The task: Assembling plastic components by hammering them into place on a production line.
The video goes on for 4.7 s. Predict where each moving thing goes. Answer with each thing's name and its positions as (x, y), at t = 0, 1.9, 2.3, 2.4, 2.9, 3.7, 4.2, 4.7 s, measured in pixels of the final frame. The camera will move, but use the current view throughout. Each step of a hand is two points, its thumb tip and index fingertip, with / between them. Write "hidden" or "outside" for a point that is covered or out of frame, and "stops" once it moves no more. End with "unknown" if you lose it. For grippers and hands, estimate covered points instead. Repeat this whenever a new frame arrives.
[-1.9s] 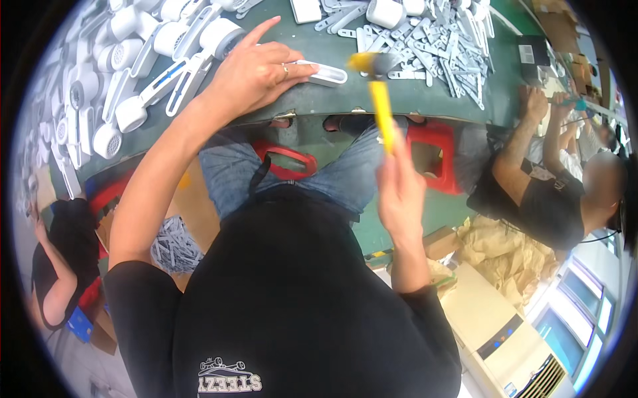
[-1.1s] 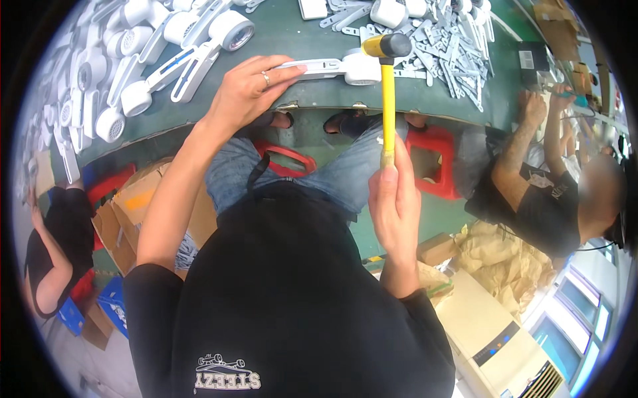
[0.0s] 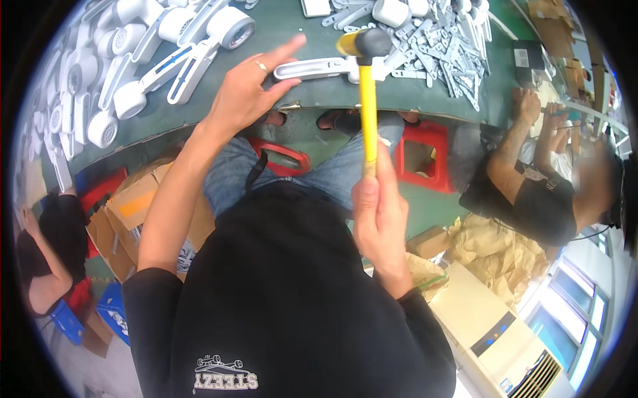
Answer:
yellow-handled mallet: (368, 107) (388, 45) (363, 62) (332, 50) (477, 90) (392, 84) (376, 27) (330, 20)
white handheld fan body: hidden (293, 44) (283, 67) (271, 59) (282, 61) stops
gray plastic cover strip: hidden hidden hidden hidden hidden (335, 94) (310, 60) (302, 63)
right hand: (365, 179)/(374, 138) (367, 82)/(369, 69) (347, 99)/(345, 89) (330, 88)/(329, 79) (467, 110)/(471, 107) (371, 123)/(375, 102) (338, 68)/(334, 67) (326, 65)/(322, 61)

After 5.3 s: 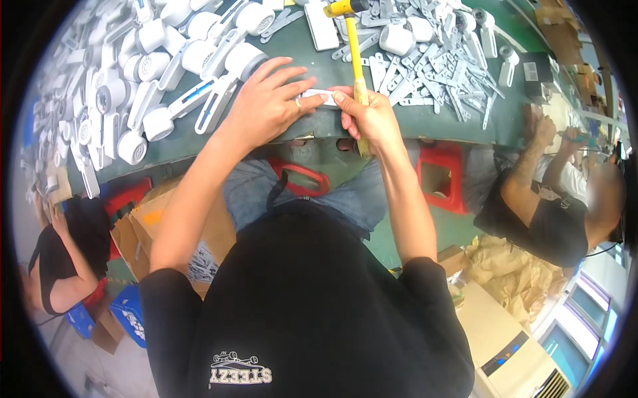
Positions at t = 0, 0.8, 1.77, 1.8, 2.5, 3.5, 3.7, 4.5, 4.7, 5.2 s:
yellow-handled mallet: (357, 68) (379, 132) (397, 139) (383, 132) (359, 122) (389, 121) (520, 82) (560, 109) (538, 112) (408, 92)
white handheld fan body: (311, 98) (310, 97) (327, 97) (323, 98) (323, 94) (320, 98) (323, 94) (42, 121) (44, 112) hidden
white handheld fan body: (507, 66) (507, 66) (507, 66) (507, 66) (507, 66) (507, 66) (507, 66) (510, 78) (457, 89) (331, 113)
gray plastic cover strip: (321, 96) (327, 96) (313, 109) (309, 109) (309, 102) (303, 108) (301, 106) hidden hidden hidden
left hand: (307, 105)/(324, 93) (309, 100)/(323, 94) (300, 121)/(311, 105) (299, 124)/(308, 107) (297, 121)/(304, 107) (288, 124)/(271, 83) (285, 123)/(284, 93) (44, 120)/(41, 131) (52, 106)/(48, 117) (77, 85)/(72, 78)
right hand: (336, 95)/(330, 96) (379, 175)/(378, 149) (385, 191)/(390, 159) (380, 188)/(386, 158) (363, 181)/(372, 148) (394, 159)/(413, 126) (499, 94)/(508, 97) (543, 101)/(555, 100) (517, 115)/(520, 116) (382, 127)/(381, 116)

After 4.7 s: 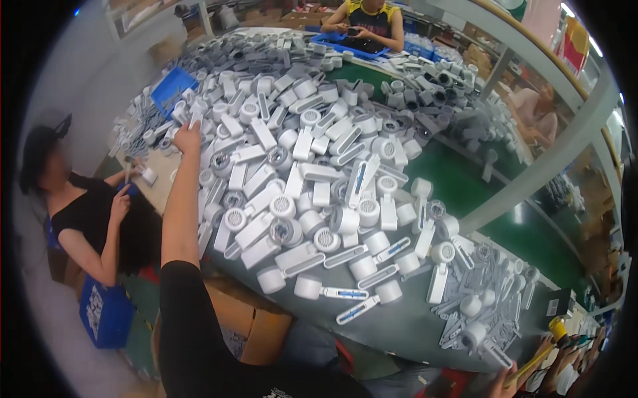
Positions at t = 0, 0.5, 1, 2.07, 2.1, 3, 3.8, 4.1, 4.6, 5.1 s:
yellow-handled mallet: (533, 358) (458, 339) (514, 356) (510, 346) (507, 344) (432, 348) (430, 316) (429, 308) (431, 320) (436, 321)
white handheld fan body: (488, 346) (407, 339) (406, 334) (402, 334) (402, 333) (400, 331) (397, 328) (403, 330) (400, 329) (405, 330)
gray plastic cover strip: hidden hidden (501, 355) (498, 347) (498, 346) (405, 351) (406, 330) (410, 331) stops
left hand: (205, 121)/(195, 121) (246, 154)/(245, 139) (394, 335)/(411, 328) (421, 354)/(435, 348) (419, 355)/(433, 349) (407, 358)/(401, 356) (398, 336)/(415, 313) (400, 337)/(408, 326) (400, 336)/(412, 320) (400, 334)/(405, 327)
right hand: (518, 362)/(521, 361) (431, 357)/(433, 348) (489, 366)/(493, 367) (492, 358)/(495, 359) (492, 357)/(494, 359) (412, 371)/(416, 364) (419, 338)/(418, 334) stops

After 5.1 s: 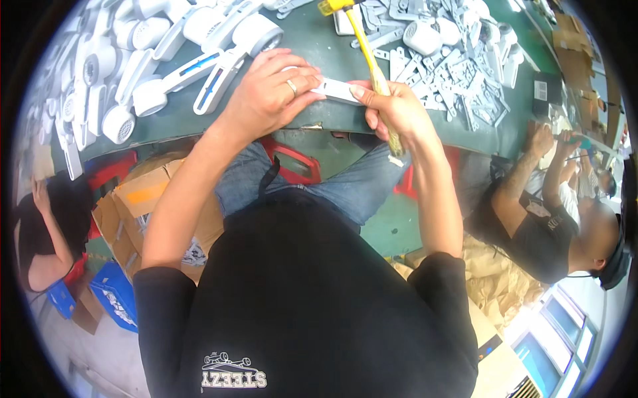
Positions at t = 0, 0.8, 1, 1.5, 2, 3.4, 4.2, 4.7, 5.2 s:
yellow-handled mallet: (371, 65) (398, 121) (382, 134) (390, 137) (407, 146) (373, 127) (551, 103) (382, 86) (344, 74)
white handheld fan body: (321, 87) (325, 87) (329, 88) (327, 88) (350, 90) (363, 86) (185, 26) hidden hidden
white handheld fan body: (512, 66) (512, 66) (512, 66) (512, 66) (512, 66) (512, 66) (532, 80) (331, 92) (295, 81)
gray plastic cover strip: (337, 90) (344, 88) (345, 88) (344, 89) (331, 101) (334, 86) hidden hidden hidden
left hand: (316, 96)/(317, 82) (322, 93)/(341, 88) (325, 92)/(340, 86) (324, 93)/(341, 87) (322, 102)/(345, 97) (320, 98)/(324, 56) (158, 94)/(143, 78) unknown
right hand: (353, 91)/(348, 91) (400, 167)/(404, 137) (388, 183)/(395, 152) (392, 187)/(401, 154) (401, 199)/(407, 163) (379, 178)/(404, 141) (522, 107)/(519, 111) (366, 121)/(373, 114) (354, 115)/(368, 95)

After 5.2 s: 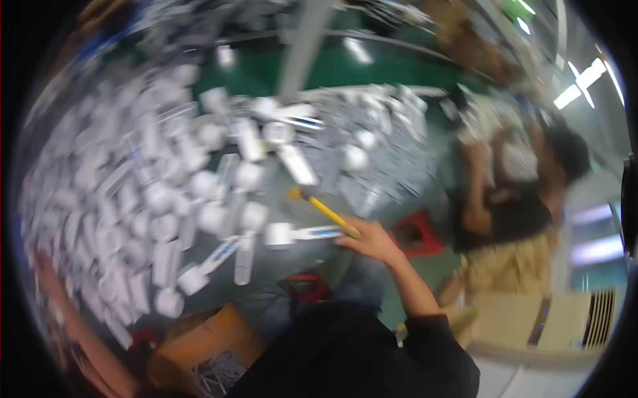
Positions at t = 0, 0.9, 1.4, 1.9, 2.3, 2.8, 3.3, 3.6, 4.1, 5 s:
yellow-handled mallet: (329, 213) (473, 159) (343, 201) (335, 197) (331, 198) (344, 195) (382, 240) (373, 248) (373, 244) (369, 238)
white handheld fan body: (301, 235) (309, 234) (309, 232) (308, 230) (315, 230) (320, 228) (320, 227) (319, 227) (321, 226) (319, 216)
gray plastic cover strip: hidden (458, 167) (327, 230) (321, 228) (327, 229) (330, 225) (335, 225) (334, 226) (336, 228) (310, 224)
left hand: (59, 242)/(54, 236) (301, 288)/(301, 281) (311, 239)/(310, 202) (316, 237)/(310, 204) (318, 238)/(318, 232) (325, 236)/(332, 228) (323, 233)/(331, 226) (321, 233)/(329, 226) (323, 234)/(334, 221) (302, 239)/(306, 227)
right hand: (348, 240)/(351, 220) (447, 175)/(447, 181) (350, 232)/(347, 224) (340, 225)/(339, 220) (340, 229)/(340, 222) (337, 223)/(336, 223) (396, 275)/(391, 252) (388, 273)/(383, 252) (390, 270)/(387, 250) (380, 279)/(377, 253)

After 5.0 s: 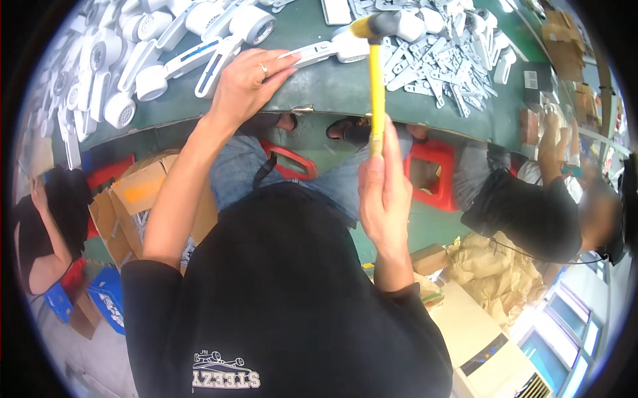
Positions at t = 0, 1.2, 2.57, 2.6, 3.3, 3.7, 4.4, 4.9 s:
yellow-handled mallet: (377, 92) (333, 88) (371, 66) (373, 67) (358, 58) (452, 87) (451, 74) (414, 76)
white handheld fan body: (504, 66) (504, 66) (312, 75) (314, 78) (304, 69) (304, 70) (320, 66) (314, 65)
right hand: (371, 155)/(379, 118) (355, 141)/(365, 103) (353, 103)/(358, 94) (355, 107)/(360, 97) (337, 96)/(348, 79) (422, 109)/(428, 102) (434, 104)/(441, 97) (412, 110)/(421, 88)

